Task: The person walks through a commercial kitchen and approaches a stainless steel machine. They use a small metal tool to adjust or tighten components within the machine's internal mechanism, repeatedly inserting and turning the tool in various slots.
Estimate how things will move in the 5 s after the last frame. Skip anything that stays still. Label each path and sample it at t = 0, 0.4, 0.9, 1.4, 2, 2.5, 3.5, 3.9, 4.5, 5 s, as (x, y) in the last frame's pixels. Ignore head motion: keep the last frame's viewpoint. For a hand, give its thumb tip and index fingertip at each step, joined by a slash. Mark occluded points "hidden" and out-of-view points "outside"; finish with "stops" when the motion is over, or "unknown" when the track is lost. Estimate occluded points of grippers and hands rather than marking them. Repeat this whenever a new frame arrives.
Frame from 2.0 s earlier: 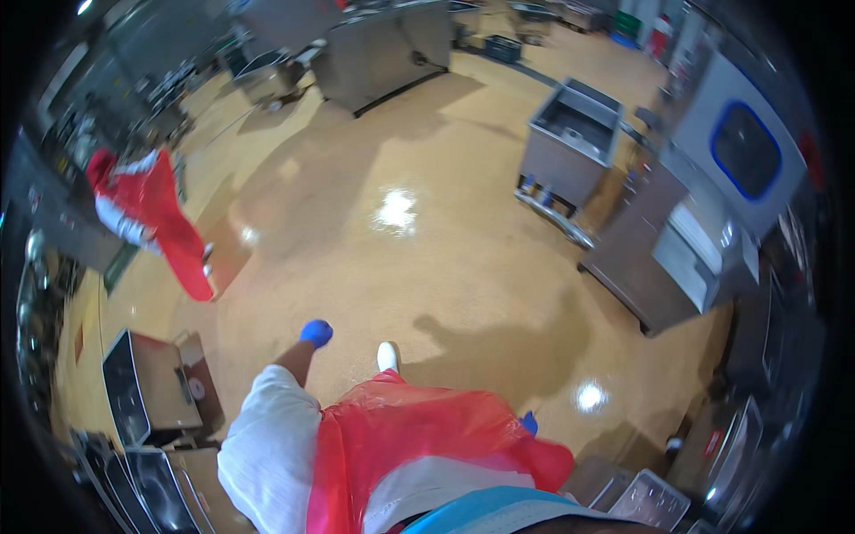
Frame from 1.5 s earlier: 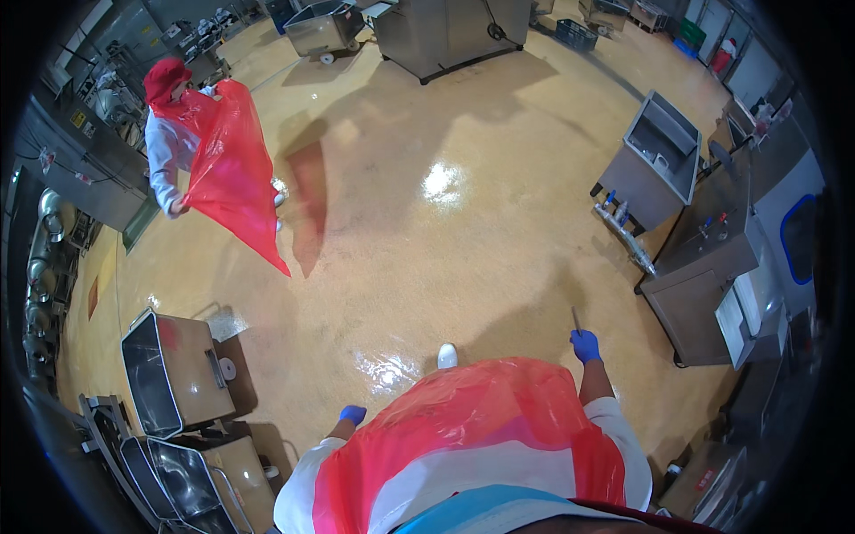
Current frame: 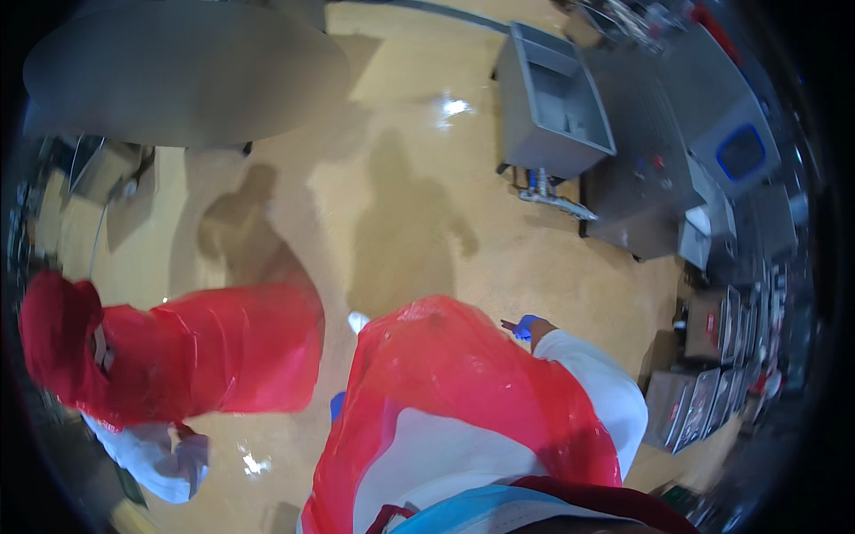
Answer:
flat rectangular metal bar: (512, 326) (389, 234) (185, 312) (289, 222) (351, 147) (395, 102) (366, 25) (358, 6) (362, 23) (366, 39)
left hand: (344, 389)/(347, 391) (303, 364)/(307, 365) (414, 428)/(419, 425) (291, 387)/(301, 387) (274, 265)/(278, 276) (273, 183)/(275, 192) (239, 70)/(239, 76) (197, 10)/(197, 9) outside outside
right hand: (508, 333)/(516, 336) (395, 243)/(402, 243) (193, 308)/(198, 303) (295, 219)/(302, 214) (450, 191)/(459, 195) (397, 104)/(403, 109) (378, 49)/(385, 52) (362, 10)/(365, 12) (373, 27)/(377, 33) (363, 39)/(365, 46)

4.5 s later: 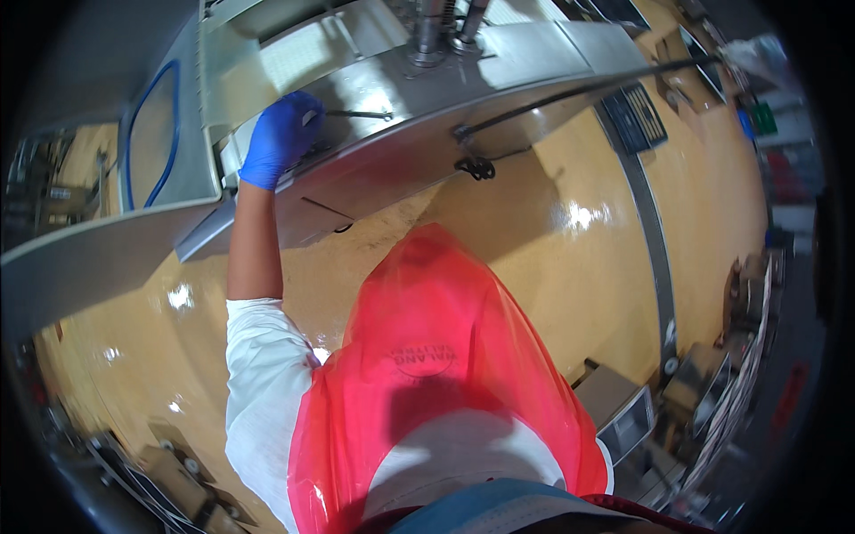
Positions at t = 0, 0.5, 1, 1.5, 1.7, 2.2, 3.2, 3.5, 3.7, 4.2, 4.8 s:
flat rectangular metal bar: (522, 293) (494, 332) (484, 337) (486, 375) (597, 379) (534, 370) (573, 382) (597, 364) (614, 357) (617, 342) hidden
left hand: (319, 121)/(318, 114) (359, 116)/(355, 111) (324, 110)/(325, 102) (460, 199)/(469, 193) (452, 206)/(451, 202) (451, 206)/(444, 206) (564, 206)/(558, 207) (584, 189)/(578, 191) (581, 190)/(573, 191) (548, 208)/(544, 206) (586, 197)/(574, 201)
right hand: (518, 324)/(514, 331) (489, 333)/(483, 339) (476, 343)/(470, 349) (481, 373)/(471, 377) (584, 375)/(575, 374) (533, 363)/(522, 364) (575, 372)/(566, 368) (597, 356)/(588, 352) (614, 349)/(605, 346) (617, 334)/(607, 335) (617, 314)/(611, 319)

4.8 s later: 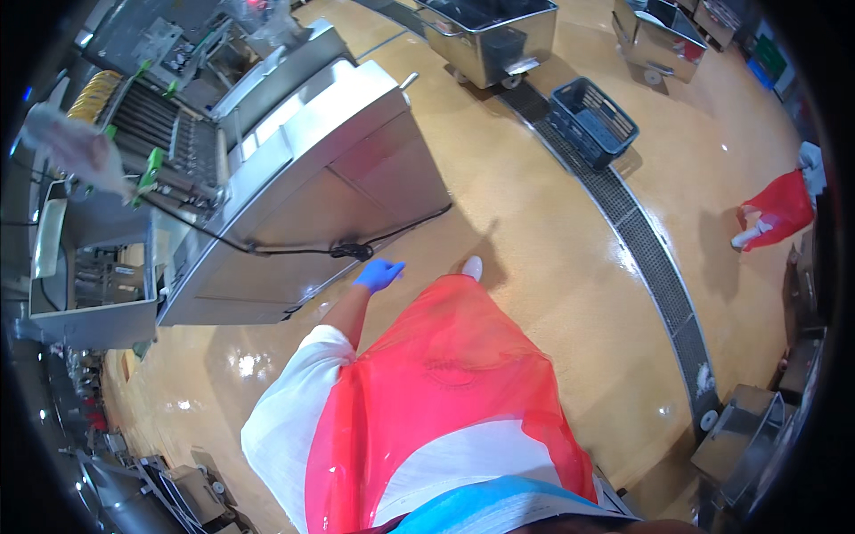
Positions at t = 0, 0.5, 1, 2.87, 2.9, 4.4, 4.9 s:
left hand: (398, 266)/(396, 272) (414, 255)/(418, 257) (348, 112)/(347, 95) (359, 105)/(336, 113) (357, 107)/(334, 112) (535, 151)/(537, 154) (511, 218)/(512, 224)
right hand: (546, 381)/(537, 389) (590, 327)/(584, 337) (602, 245)/(599, 257) (379, 63)/(370, 65) (389, 62)/(381, 64) (394, 72)/(391, 74) (335, 43)/(328, 44)

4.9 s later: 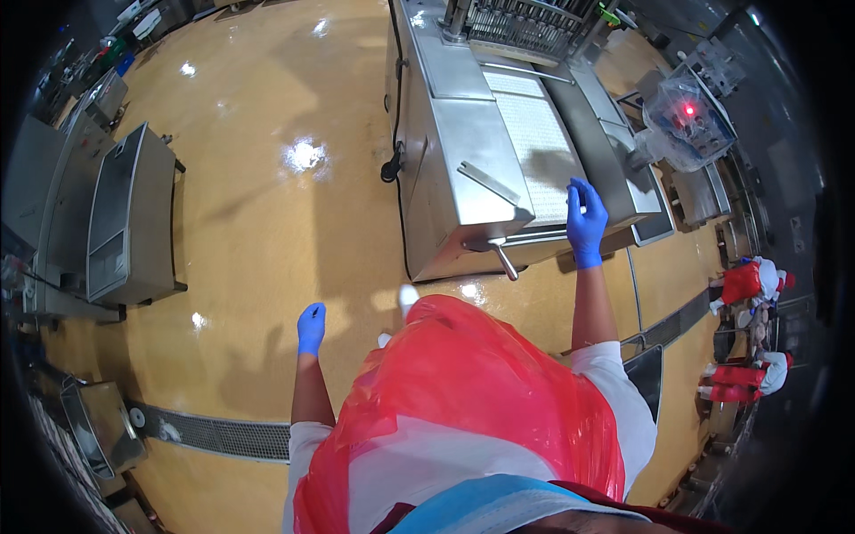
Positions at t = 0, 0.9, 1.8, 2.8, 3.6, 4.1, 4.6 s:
thin metal injector needle: hidden hidden outside outside (437, 11) (426, 12) (425, 11)
left hand: (322, 310)/(322, 310) (268, 305)/(269, 309) (256, 104)/(258, 106) outside (428, 3)/(436, 5) (425, 11)/(424, 15) (422, 4)/(425, 6)
right hand: (572, 189)/(573, 180) (364, 36)/(355, 27) (360, 55)/(360, 49) (429, 11)/(433, 11) (435, 15)/(440, 18) (424, 15)/(428, 18) (423, 16)/(425, 16)

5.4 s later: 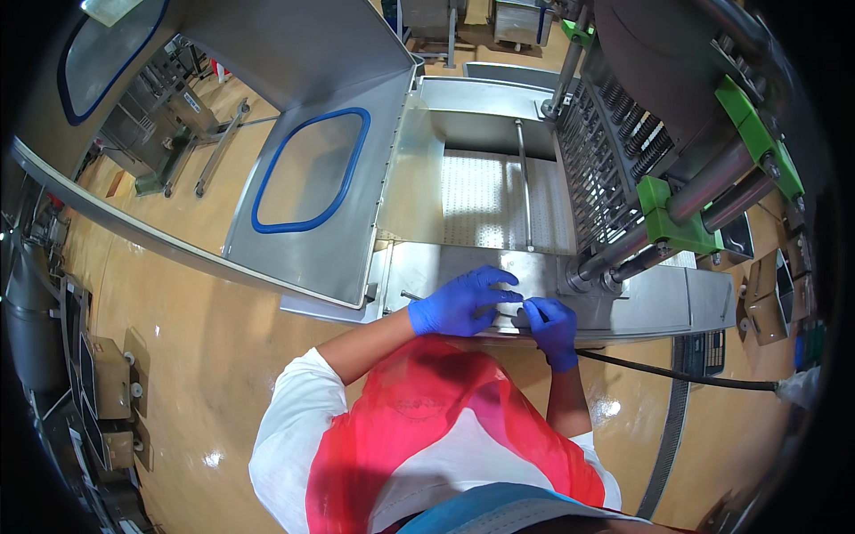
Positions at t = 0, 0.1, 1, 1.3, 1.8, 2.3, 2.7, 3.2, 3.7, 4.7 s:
left hand: (489, 308)/(509, 297) (488, 308)/(508, 295) (476, 301)/(499, 286) (486, 302)/(509, 290) (486, 297)/(503, 289) (497, 302)/(503, 290) (492, 277)/(492, 268) (479, 293)/(500, 285) (489, 297)/(501, 289) (513, 289)/(510, 282)
right hand: (530, 304)/(530, 303) (529, 305)/(530, 304) (521, 312)/(526, 309) (528, 307)/(530, 307) (528, 306)/(527, 308) (527, 305)/(527, 306) (525, 309)/(528, 309) (526, 306)/(529, 306) (532, 303)/(531, 306) (540, 300)/(542, 283)

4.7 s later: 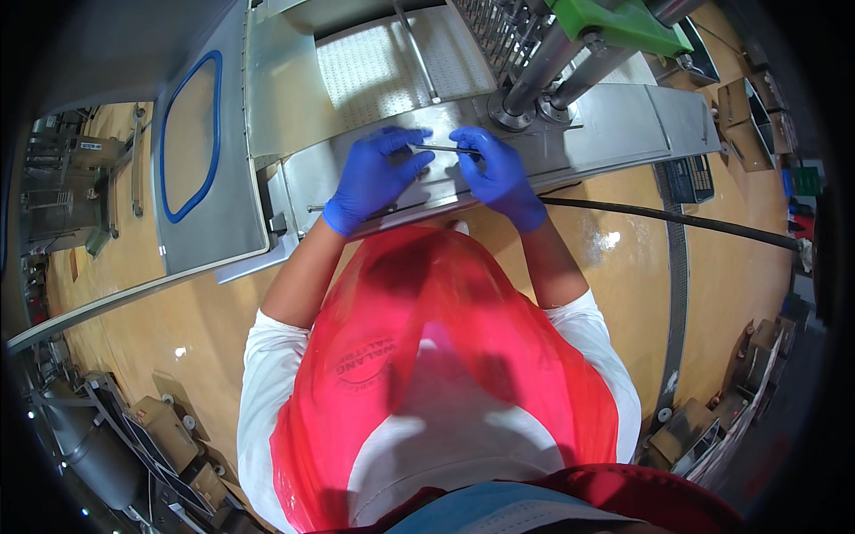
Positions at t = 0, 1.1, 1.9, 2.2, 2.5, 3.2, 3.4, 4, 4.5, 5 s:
thin metal injector needle: (448, 148) (488, 110) (558, 162) (524, 129) (503, 95) (527, 102) (531, 111) (578, 154) (575, 106) (479, 94)
thin metal injector needle: hidden (458, 122) (532, 160) (522, 150) (506, 135) (451, 90) (424, 72) (465, 73) (473, 73) (476, 18)
left hand: (424, 155)/(418, 148) (470, 88)/(491, 101) (544, 131)/(572, 153) (511, 100)/(535, 127) (459, 45)/(492, 71) (481, 56)/(502, 36) (470, 74)/(495, 71) (471, 104)/(489, 99) (498, 76)/(504, 62) (472, 13)/(475, 14)
right hand: (464, 156)/(459, 135) (505, 120)/(511, 87) (578, 180)/(600, 148) (553, 148)/(561, 112) (524, 110)/(526, 78) (547, 130)/(546, 106) (547, 135)/(550, 117) (525, 111)/(518, 94) (523, 75)/(515, 73) (464, 116)/(465, 105)

